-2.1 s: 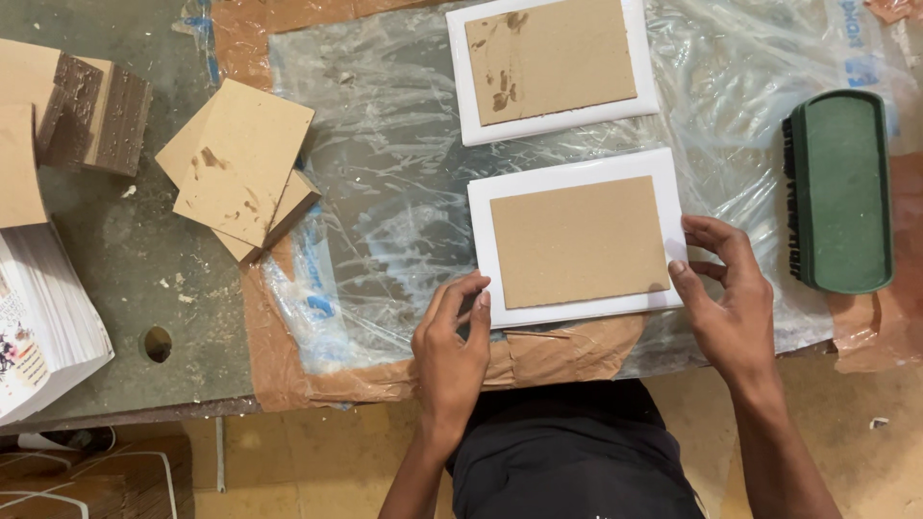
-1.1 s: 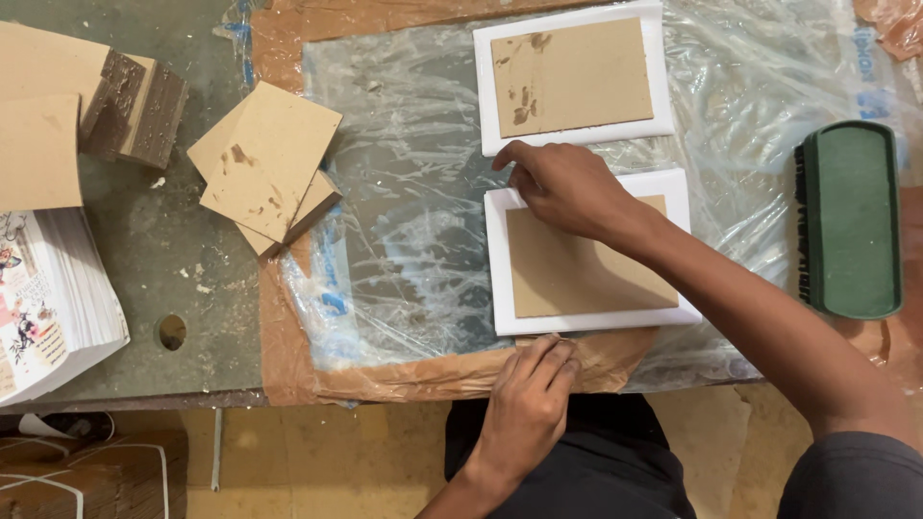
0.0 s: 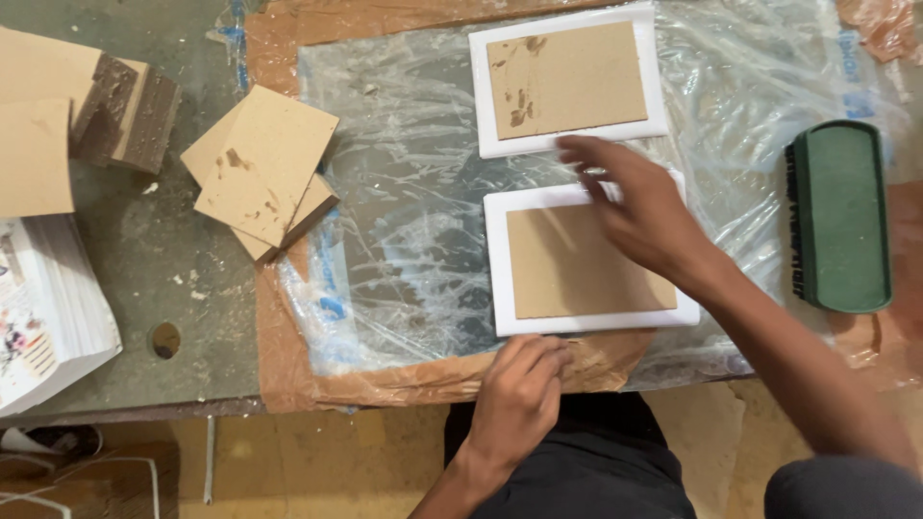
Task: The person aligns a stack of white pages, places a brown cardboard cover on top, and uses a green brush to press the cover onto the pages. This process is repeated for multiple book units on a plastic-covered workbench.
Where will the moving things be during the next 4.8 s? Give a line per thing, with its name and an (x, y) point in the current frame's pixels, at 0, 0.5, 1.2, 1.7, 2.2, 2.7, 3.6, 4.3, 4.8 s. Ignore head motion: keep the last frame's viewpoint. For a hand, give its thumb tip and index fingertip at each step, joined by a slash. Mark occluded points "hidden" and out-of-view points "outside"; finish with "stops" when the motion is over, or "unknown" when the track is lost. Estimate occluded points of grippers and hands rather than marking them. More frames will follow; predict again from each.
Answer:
green scrub brush: (842, 216) (842, 216) (842, 216) (842, 216) (842, 216) (842, 216) (842, 216) (859, 234) (799, 207)
stack of white pages: (591, 255) (583, 255) (580, 241) stops
brown cardboard cover with small spots: (591, 259) (589, 261) (590, 256) (587, 254) (594, 244) (601, 230) (563, 67) stops
left hand: (552, 368)/(564, 351) (501, 255)/(479, 215) (525, 237)/(490, 196) (507, 223)/(490, 214) (555, 273)/(530, 196) (545, 271)/(529, 211) (503, 129)/(465, 60) (503, 303)/(503, 209) (498, 303)/(498, 216)
right hand: (589, 180)/(567, 142) (692, 219)/(702, 172) (610, 304)/(608, 260) (612, 305)/(611, 261) (619, 299)/(626, 250) (641, 297)/(642, 254) (805, 295)/(830, 253) (788, 227)/(905, 203) (759, 252)/(812, 193)

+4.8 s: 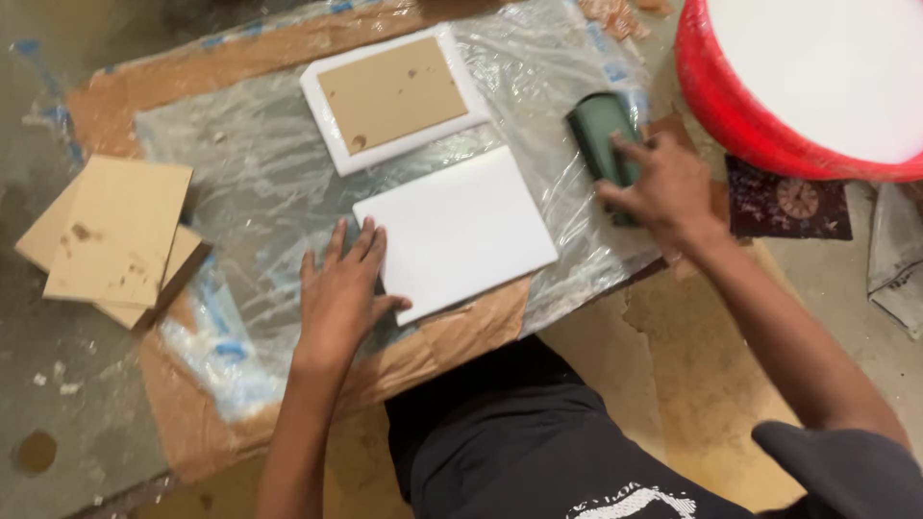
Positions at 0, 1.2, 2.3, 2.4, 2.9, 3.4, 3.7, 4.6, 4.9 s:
green scrub brush: (610, 153) (501, 176) (629, 119) stops
heavily stained brown cardboard cover: (118, 231) (118, 231) (130, 208) (152, 211) (468, 206) (464, 204) (466, 204) (471, 213) (470, 214)
left hand: (406, 308)/(379, 227) (562, 221)/(575, 202) (168, 272)/(131, 254) (161, 263)/(146, 244) (444, 278)/(451, 229) (440, 286)/(449, 235) (436, 289)/(450, 234) (413, 220)/(365, 185) (410, 221)/(365, 197)
right hand: (595, 193)/(612, 137) (490, 208)/(540, 115) (606, 191)/(619, 152) (581, 207)/(585, 173) (536, 224)/(530, 189) (535, 224)/(526, 187) (533, 223)/(525, 189) (482, 240)/(472, 202) (480, 250)/(469, 213)

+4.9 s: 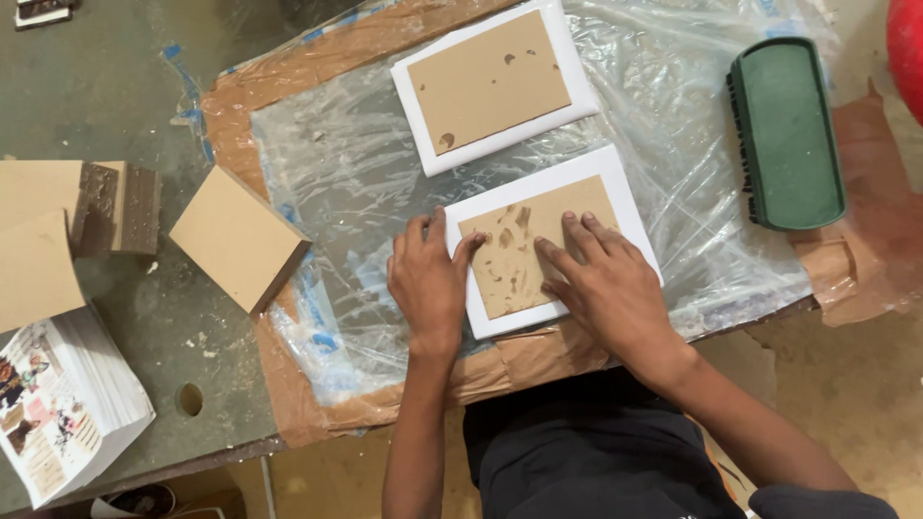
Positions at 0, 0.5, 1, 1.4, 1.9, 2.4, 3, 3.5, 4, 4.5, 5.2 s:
green scrub brush: (787, 134) (787, 134) (787, 134) (787, 134) (787, 134) (787, 134) (787, 134) (787, 134) (787, 134) (774, 114) outside
heavily stained brown cardboard cover: (542, 247) (541, 250) (539, 253) (538, 253) (543, 254) (539, 253) (541, 251) (508, 178) (493, 65) (488, 74) (488, 74)
left hand: (481, 240)/(440, 211) (478, 237)/(436, 214) (478, 236)/(440, 214) (478, 237)/(429, 203) (475, 239)/(439, 214) (451, 227)/(437, 224) (508, 292)/(457, 216) (459, 224)/(411, 174) (459, 101)/(415, 60) (473, 280)/(441, 196) (476, 290)/(447, 212)
right hand: (550, 285)/(544, 242) (544, 285)/(539, 243) (541, 285)/(537, 245) (542, 286)/(537, 244) (543, 289)/(537, 246) (543, 285)/(539, 245) (548, 281)/(554, 231) (662, 278)/(658, 243) (735, 302)/(733, 267) (715, 168)/(792, 108) outside

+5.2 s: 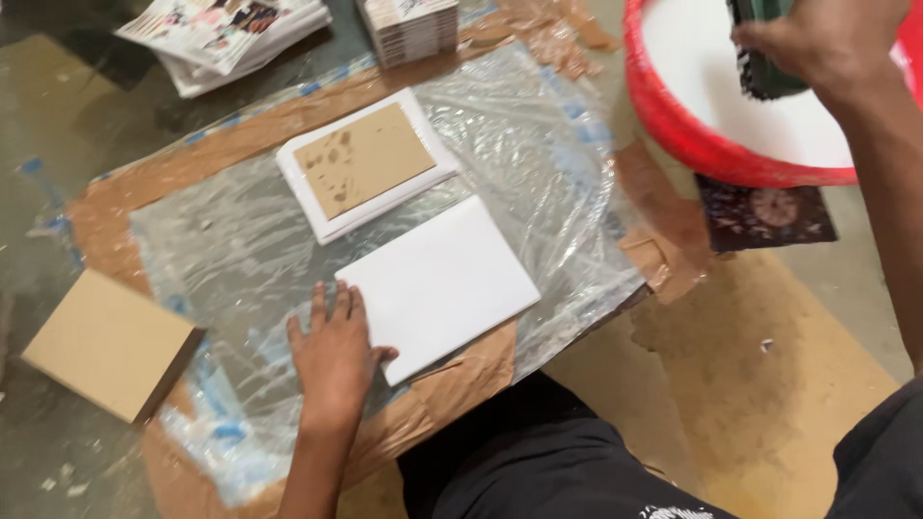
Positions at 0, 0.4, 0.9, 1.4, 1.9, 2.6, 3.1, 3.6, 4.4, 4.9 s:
green scrub brush: (767, 43) (760, 90) (546, 179) (548, 182) (574, 172) (621, 147) (437, 255) (582, 205) (561, 206) (598, 206)
left hand: (394, 355)/(352, 288) (397, 357)/(356, 292) (394, 352)/(355, 285) (397, 347)/(359, 281) (396, 346)/(358, 278) (395, 349)/(357, 280) (400, 349)/(362, 281) (391, 337)/(363, 291) (437, 347)/(374, 292) (430, 352)/(380, 293)
right hand: (739, 43)/(781, 2) (731, 114)/(760, 71) (537, 213)/(534, 155) (543, 213)/(536, 168) (571, 198)/(567, 155) (606, 172)/(612, 130) (427, 299)/(418, 218) (555, 229)/(561, 168) (540, 233)/(555, 131) (575, 231)/(597, 139)

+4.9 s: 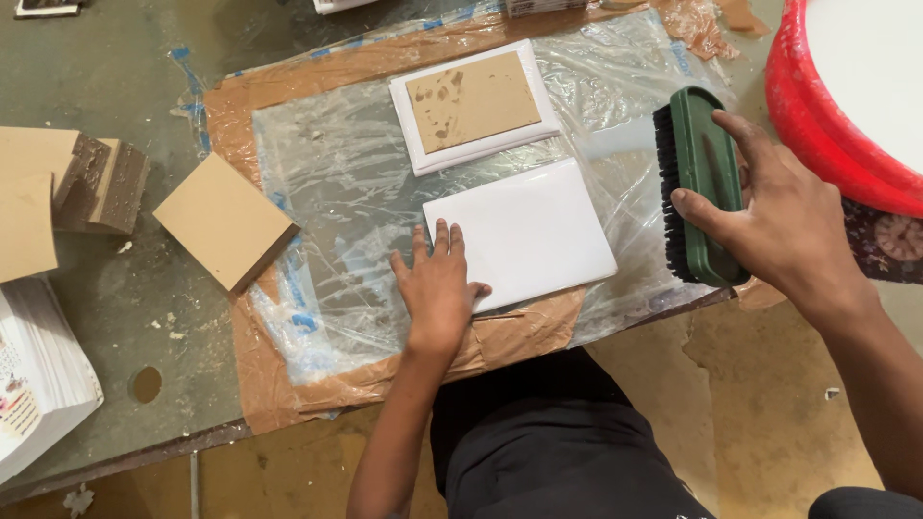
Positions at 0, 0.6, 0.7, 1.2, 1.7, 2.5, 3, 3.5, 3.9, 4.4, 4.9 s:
green scrub brush: (702, 187) (589, 164) (554, 197) (362, 274) (704, 174) (694, 165) stops
lightly smudged brown cardboard cover: (224, 221) (224, 221) (224, 221) (224, 221) (224, 221) (224, 221) (224, 221) (223, 184) (475, 174) (522, 214) (525, 215)
left hand: (488, 292)/(455, 226) (651, 249)/(626, 220) (659, 246)/(620, 220) (643, 262)/(607, 213) (435, 277)/(407, 250) (455, 259)/(435, 239) (395, 235)/(367, 215) (279, 189)/(249, 208) (446, 261)/(444, 222) (490, 289)/(500, 246) (491, 286)/(501, 247)
right hand: (678, 204)/(728, 116) (559, 181)/(629, 75) (523, 218)/(576, 122) (346, 309)/(350, 226) (671, 193)/(706, 143) (598, 215)/(602, 166) (615, 203)/(630, 145) (619, 248)/(624, 197) (612, 227)/(596, 206) (586, 235)/(583, 205) (591, 239)/(585, 209)

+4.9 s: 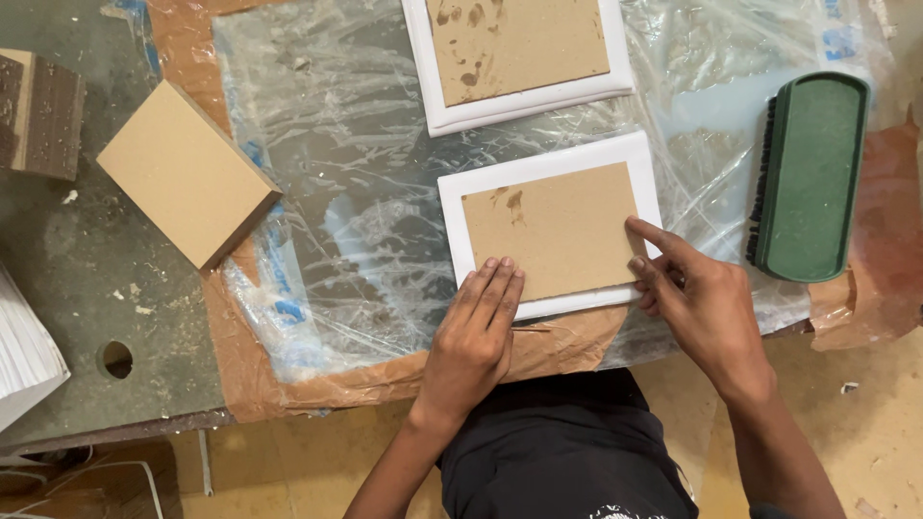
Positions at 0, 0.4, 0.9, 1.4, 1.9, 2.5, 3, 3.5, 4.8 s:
lightly smudged brown cardboard cover: (554, 235) (553, 239) (554, 249) (546, 255) (533, 99) (498, 43) (501, 57) (497, 19) (498, 18)
left hand: (501, 312)/(519, 270) (489, 258)/(473, 223) (482, 229)/(442, 199) (474, 226)/(448, 194) (468, 167)/(418, 80) (439, 77)/outside (445, 245)/(422, 167) (482, 64)/(457, 10) (488, 63)/(461, 10)
right hand: (636, 268)/(635, 223) (619, 254)/(624, 219) (574, 289)/(575, 247) (568, 288)/(583, 237) (696, 339)/(732, 279) (744, 359)/(782, 308) (753, 255)/(781, 205) outside (577, 19)/outside

